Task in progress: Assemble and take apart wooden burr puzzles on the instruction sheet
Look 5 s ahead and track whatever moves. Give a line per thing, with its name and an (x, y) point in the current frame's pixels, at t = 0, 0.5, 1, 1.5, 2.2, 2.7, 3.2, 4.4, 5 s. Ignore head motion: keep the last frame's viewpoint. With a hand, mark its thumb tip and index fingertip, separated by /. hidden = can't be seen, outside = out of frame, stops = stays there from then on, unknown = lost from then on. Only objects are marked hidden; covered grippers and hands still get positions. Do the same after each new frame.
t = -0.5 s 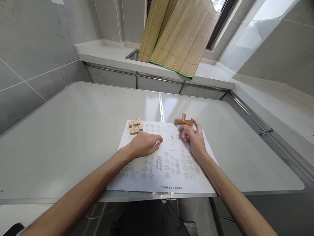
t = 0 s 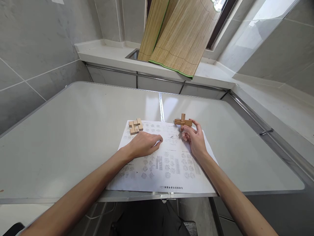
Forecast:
dark wooden slotted puzzle piece with side notch: (183, 120) (180, 123) (178, 126) (169, 133) (168, 135) (164, 139) (166, 139) (164, 141) (164, 142)
dark wooden slotted puzzle piece with side notch: (184, 122) (178, 124) (176, 125) (167, 133) (167, 135) (162, 138) stops
dark wooden puzzle piece with closed slot: (183, 118) (180, 121) (180, 123) (170, 130) (169, 132) (164, 137) stops
left hand: (158, 142)/(160, 143) (158, 142)/(160, 144) (158, 142)/(161, 143) (161, 135)/(162, 130) (161, 135)/(161, 134) (166, 154)/(168, 127) (161, 141)/(166, 131) (167, 151)/(167, 127) (165, 152)/(168, 130)
right hand: (184, 128)/(190, 120) (185, 124)/(185, 125) (182, 126)/(188, 132) (175, 133)/(181, 136) (175, 132)/(174, 133) (172, 137)/(169, 136) (172, 138)/(169, 136) (172, 138)/(169, 135) (170, 140)/(169, 138)

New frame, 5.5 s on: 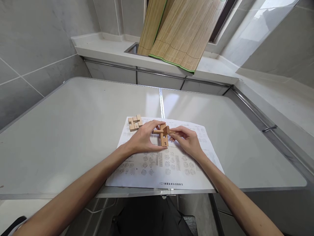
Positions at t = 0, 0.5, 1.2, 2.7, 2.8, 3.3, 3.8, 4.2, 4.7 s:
dark wooden slotted puzzle piece with side notch: (161, 132) (161, 131) (167, 135) (163, 134) (163, 134) (162, 133) (161, 132) (162, 129) (162, 129)
left hand: (166, 148)/(168, 126) (166, 147)/(167, 124) (168, 150)/(169, 124) (168, 148)/(173, 120) (169, 152)/(170, 117) (168, 144)/(164, 117) (168, 143)/(165, 117) (167, 141)/(165, 119) (168, 144)/(166, 120)
right hand: (170, 135)/(170, 132) (171, 135)/(170, 132) (168, 139)/(166, 136) (173, 134)/(177, 139) (174, 133)/(178, 139) (173, 133)/(178, 139) (172, 134)/(178, 139) (169, 138)/(171, 142) (167, 139)/(170, 143)

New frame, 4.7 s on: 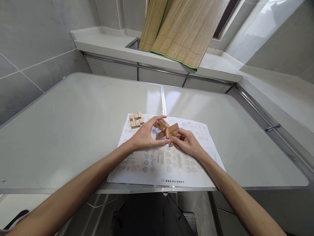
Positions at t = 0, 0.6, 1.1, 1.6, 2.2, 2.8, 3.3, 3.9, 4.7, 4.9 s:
dark wooden slotted puzzle piece with side notch: (167, 132) (169, 128) (154, 110) (157, 125) (159, 125) (158, 121) stops
dark wooden slotted puzzle piece with side notch: (164, 127) (159, 133) (168, 125) (172, 121) (171, 122) (171, 122) (168, 132) (169, 136) stops
dark wooden puzzle piece with closed slot: (170, 130) (170, 129) (170, 128) (175, 123) (174, 124) (174, 124) (169, 132) (167, 136) (170, 138) (172, 138)
left hand: (169, 142)/(168, 117) (168, 139)/(167, 114) (159, 118)/(148, 104) (160, 132)/(161, 121) (162, 133)/(161, 124) (164, 129)/(162, 107) (163, 132)/(165, 127) (161, 134)/(159, 137) (164, 141)/(160, 141) (166, 143)/(162, 140)
right hand: (169, 136)/(171, 140) (165, 141)/(171, 145) (173, 133)/(178, 138) (177, 129)/(183, 134) (176, 130)/(182, 134) (176, 130)/(182, 135) (174, 134)/(180, 139) (176, 137)/(165, 134) (179, 138)/(168, 135) (179, 137)/(169, 135)

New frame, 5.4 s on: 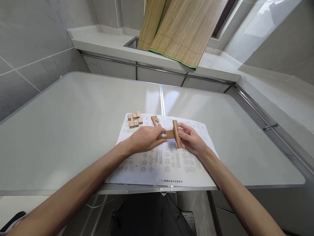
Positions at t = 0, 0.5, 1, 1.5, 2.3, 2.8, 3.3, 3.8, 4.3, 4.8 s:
dark wooden slotted puzzle piece with side notch: (166, 134) (167, 135) (165, 129) (161, 124) (160, 126) (160, 125) (157, 125) (159, 128) hidden hidden
dark wooden puzzle piece with closed slot: (177, 134) (179, 134) (179, 131) (173, 132) (168, 133) (167, 132) (167, 132) (166, 132) (165, 133) (163, 131)
left hand: (165, 140)/(160, 138) (165, 140)/(160, 138) (163, 134)/(157, 134) (157, 124)/(156, 127) (158, 128)/(156, 128) (158, 129)/(156, 128) (157, 128)/(153, 128) (163, 134)/(163, 129) (167, 146)/(170, 138) (165, 146)/(168, 140)
right hand: (177, 132)/(173, 129) (178, 131)/(173, 130) (179, 127)/(176, 116) (174, 129)/(170, 128) (168, 135)/(166, 130) (168, 133)/(165, 130) (167, 133)/(163, 128) (167, 133)/(164, 130) (169, 131)/(165, 131) (171, 131)/(165, 128)

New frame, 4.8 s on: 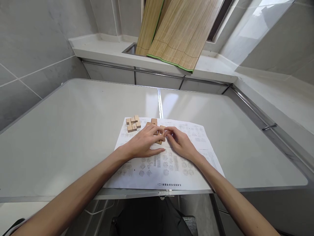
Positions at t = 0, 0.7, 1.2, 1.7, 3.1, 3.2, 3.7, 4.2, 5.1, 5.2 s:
dark wooden slotted puzzle piece with side notch: (154, 123) (147, 119) (145, 121) stops
dark wooden puzzle piece with closed slot: (161, 134) (152, 126) stops
pale notched wooden block: (129, 125) (129, 125) (129, 125) (129, 125) (138, 118) (136, 117) (124, 125) (127, 142) (151, 182) (148, 181)
pale notched wooden block: (133, 123) (133, 123) (133, 123) (133, 123) (139, 118) (137, 117) (124, 124) (125, 140) (151, 173) (150, 173)
pale notched wooden block: (137, 121) (135, 119) (134, 119) (134, 119) (136, 115) (135, 115) (122, 122) (122, 135) (156, 167) (156, 167)
left hand: (164, 150)/(166, 144) (154, 132)/(156, 132) (160, 143)/(161, 144) (159, 142)/(161, 144) (140, 119)/(139, 113) (138, 118)/(136, 112) (126, 124)/(125, 118) (127, 137)/(128, 130) (155, 183)/(153, 156) (152, 185)/(150, 160)
right hand: (169, 135)/(164, 132) (168, 135)/(163, 133) (167, 136)/(164, 138) (168, 137)/(163, 139) (171, 134)/(165, 136) (171, 134)/(166, 136) (171, 133)/(166, 134) (172, 133)/(167, 134) (173, 166)/(169, 159) (170, 167)/(167, 159)

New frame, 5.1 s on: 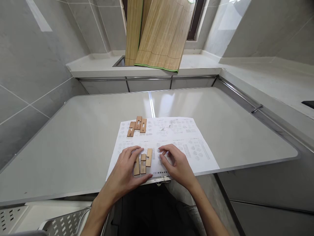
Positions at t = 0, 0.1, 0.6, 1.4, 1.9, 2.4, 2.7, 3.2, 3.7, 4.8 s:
pale notched wooden block: (137, 166) (137, 166) (135, 166) (117, 160) (120, 157) (122, 154) (134, 154) (144, 156) (146, 160) (140, 156)
pale notched wooden block: (143, 164) (143, 164) (143, 166) (143, 166) (143, 166) (142, 160) (145, 157) (147, 159) (148, 154) (140, 161)
left hand: (150, 173)/(145, 150) (147, 175)/(144, 154) (143, 177)/(135, 153) (109, 153)/(123, 156) (122, 156)/(126, 157) (126, 157)/(127, 164) (135, 160)/(135, 148) (142, 162)/(145, 149) (146, 165)/(150, 156) (147, 167)/(139, 150)
right hand: (162, 156)/(158, 151) (161, 157)/(157, 151) (156, 165)/(154, 151) (158, 162)/(156, 157) (147, 179)/(146, 154) (140, 171)/(144, 150) (141, 164)/(144, 148) (141, 163)/(151, 149) (139, 167)/(150, 151) (146, 158)/(143, 154)

